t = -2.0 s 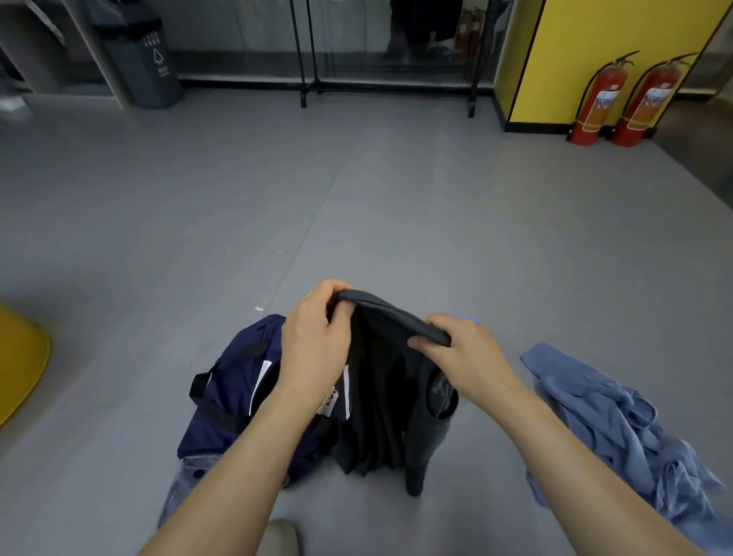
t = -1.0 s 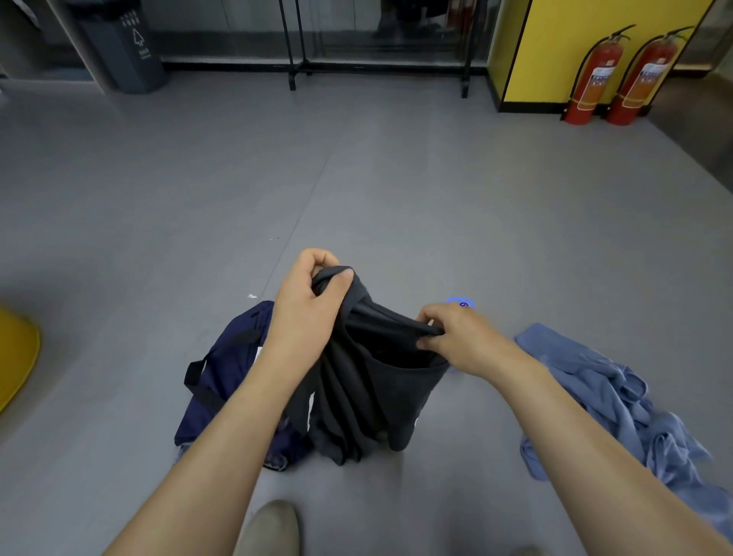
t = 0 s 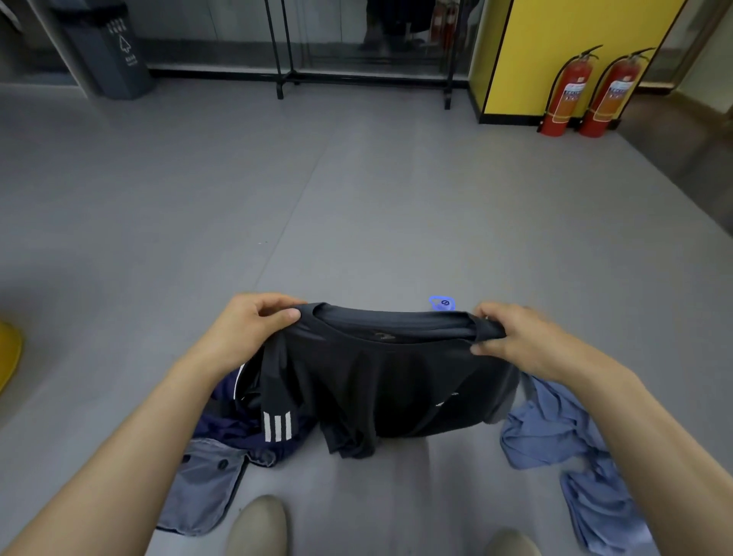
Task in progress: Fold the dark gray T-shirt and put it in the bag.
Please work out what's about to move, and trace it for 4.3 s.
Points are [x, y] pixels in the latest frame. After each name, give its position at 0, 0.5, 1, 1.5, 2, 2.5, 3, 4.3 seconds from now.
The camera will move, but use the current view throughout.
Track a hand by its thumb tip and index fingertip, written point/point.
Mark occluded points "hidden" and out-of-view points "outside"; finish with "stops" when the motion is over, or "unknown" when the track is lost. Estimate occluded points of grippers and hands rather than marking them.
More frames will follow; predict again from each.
dark gray T-shirt: [384, 373] [388, 375] [380, 254] [385, 368] [389, 424] [399, 414] [399, 410] [405, 407]
clear plastic water bottle with blue cap: [442, 304] [442, 304] [442, 304] [442, 304] [442, 304] [439, 322] [470, 315] [494, 313]
left hand: [296, 314]/[309, 311] [301, 315]/[303, 321] [276, 153]/[281, 158] [309, 410]/[312, 406] [340, 521]/[331, 496] [408, 417]/[401, 385] [414, 408]/[407, 380] [345, 373]/[350, 350]
right hand: [468, 351]/[477, 337] [474, 320]/[474, 326] [494, 171]/[497, 175] [454, 414]/[464, 413] [429, 470]/[436, 472] [425, 355]/[446, 338] [464, 336]/[489, 331] [457, 390]/[460, 374]

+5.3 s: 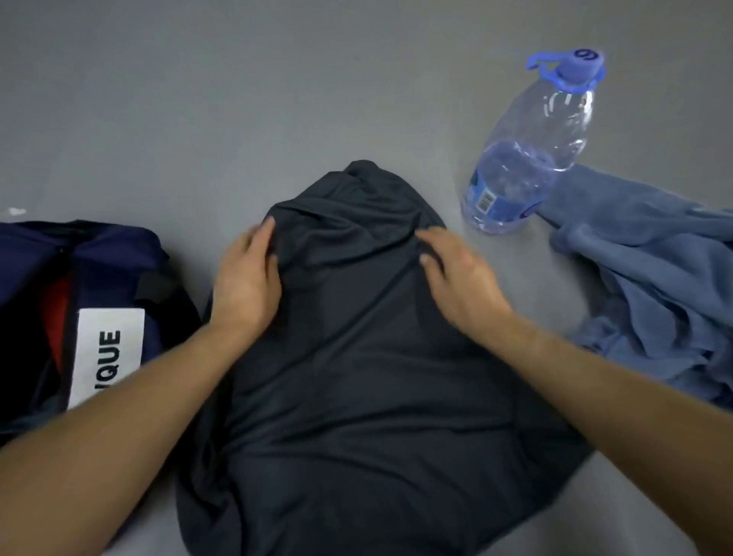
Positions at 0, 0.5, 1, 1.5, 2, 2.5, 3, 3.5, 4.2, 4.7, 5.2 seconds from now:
dark gray T-shirt: [366, 378] [351, 334] [344, 295] [344, 296] [350, 300] [349, 323] [360, 361] [367, 319] [413, 345] [344, 343] [360, 344]
navy duffel bag with LVQUE label: [80, 327] [80, 327] [80, 327] [80, 327] [80, 327] [80, 327] [80, 327] [80, 327] [80, 327] [80, 327] [40, 367]
left hand: [269, 260]/[266, 226] [291, 220]/[280, 223] [241, 184]/[238, 174] [199, 166]/[184, 111] [271, 207]/[242, 180] [286, 272]/[279, 236] [243, 520]/[219, 464] [548, 362]/[555, 328] [543, 357]/[558, 353] [353, 449]/[379, 425] [191, 435]/[186, 390]
right hand: [427, 260]/[421, 237] [365, 201]/[357, 179] [412, 125]/[403, 108] [383, 173]/[390, 135] [375, 193]/[394, 156] [415, 358]/[418, 308] [530, 484]/[529, 429] [609, 399]/[634, 379] [640, 489]/[663, 498] [420, 496]/[422, 435] [421, 478]/[431, 411]

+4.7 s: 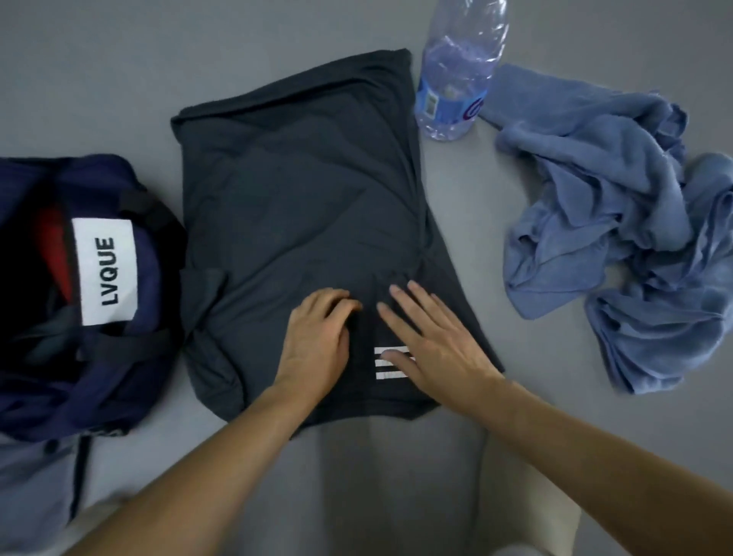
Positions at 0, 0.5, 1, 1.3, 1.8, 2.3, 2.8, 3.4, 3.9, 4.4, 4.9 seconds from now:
dark gray T-shirt: [315, 241] [332, 248] [310, 244] [304, 243] [313, 238] [318, 238] [334, 244] [327, 248] [325, 249] [327, 241] [326, 242]
navy duffel bag with LVQUE label: [82, 292] [60, 293] [29, 281] stops
left hand: [333, 330]/[353, 309] [194, 332]/[184, 296] [205, 325]/[181, 313] [173, 298]/[181, 305] [162, 298]/[151, 296] [149, 312]/[127, 318] [310, 386]/[300, 359] [301, 349]/[278, 307] [287, 428]/[285, 377] [273, 414]/[285, 377] [256, 411]/[280, 374]
right hand: [387, 350]/[389, 311] [389, 343]/[397, 296] [189, 276]/[200, 248] [186, 295]/[175, 289] [204, 289]/[192, 281] [230, 278]/[201, 265] [294, 321]/[269, 303] [407, 370]/[405, 320] [417, 412]/[410, 358] [433, 385]/[414, 365] [433, 375]/[415, 351]

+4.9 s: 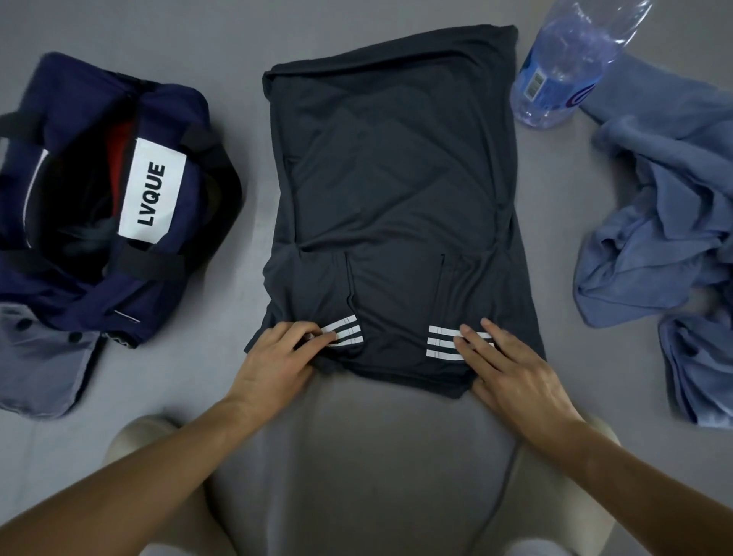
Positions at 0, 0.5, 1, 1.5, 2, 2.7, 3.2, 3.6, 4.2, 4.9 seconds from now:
dark gray T-shirt: [395, 212] [389, 198] [387, 175] [387, 179] [379, 196] [375, 206] [378, 211] [380, 192] [384, 204] [383, 207]
left hand: [299, 363]/[327, 333] [283, 324]/[307, 304] [322, 223]/[329, 202] [333, 263]/[327, 227] [315, 316]/[312, 262] [257, 320]/[273, 281] [254, 295]/[262, 297] [282, 224]/[290, 201] [315, 294]/[298, 234] [315, 302]/[299, 237]
right hand: [480, 365]/[464, 338] [469, 328]/[464, 315] [453, 227]/[456, 209] [505, 222]/[503, 180] [460, 318]/[462, 274] [484, 323]/[472, 292] [508, 308]/[495, 301] [471, 232]/[477, 204] [463, 292]/[470, 246] [467, 298]/[471, 247]

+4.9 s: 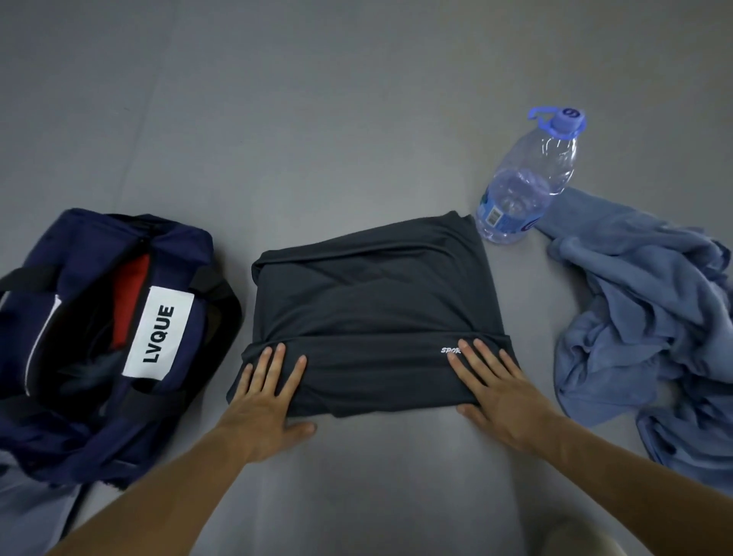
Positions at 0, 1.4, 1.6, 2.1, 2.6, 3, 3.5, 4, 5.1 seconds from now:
dark gray T-shirt: [376, 321] [381, 348] [383, 349] [370, 378] [379, 354] [386, 351] [395, 373] [400, 370] [399, 257]
left hand: [317, 422]/[299, 354] [279, 420]/[294, 373] [270, 411]/[290, 378] [262, 386]/[258, 369] [360, 388]/[356, 346] [341, 354]/[347, 313] [370, 372]/[354, 372] [395, 367]/[393, 359] [380, 278]/[375, 257]
right hand: [462, 404]/[459, 352] [479, 403]/[462, 361] [481, 395]/[466, 371] [460, 330]/[467, 315] [456, 386]/[461, 339] [424, 458]/[437, 414] [437, 357]/[445, 338] [402, 371]/[403, 368] [419, 277]/[427, 259]

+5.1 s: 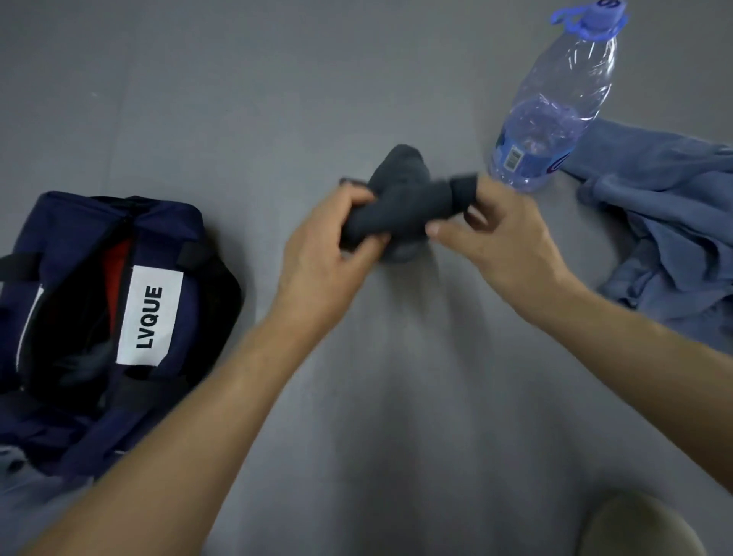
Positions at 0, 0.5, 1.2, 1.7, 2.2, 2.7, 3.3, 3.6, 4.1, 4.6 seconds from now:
dark gray T-shirt: [403, 206] [401, 333] [396, 319] [390, 309] [391, 317] [392, 326] [186, 235] [33, 293] [17, 352] [108, 327]
navy duffel bag with LVQUE label: [112, 327] [112, 327] [112, 327] [112, 327] [112, 327] [112, 327] [112, 327] [112, 327] [164, 316] [168, 321]
left hand: [382, 232]/[375, 208] [383, 415]/[395, 374] [389, 350]/[381, 351] [384, 345]/[386, 320] [376, 353]/[376, 328] [389, 328]/[392, 342] [165, 206]/[194, 214] [20, 285]/[56, 276] [23, 344]/[11, 326] [111, 335]/[101, 315]
right hand: [430, 229]/[438, 208] [441, 386]/[444, 354] [421, 342]/[438, 354] [417, 371]/[400, 319] [403, 360]/[390, 298] [395, 313]/[407, 284] [197, 227]/[215, 231] [77, 267]/[89, 280] [87, 305]/[193, 299] [204, 332]/[236, 311]

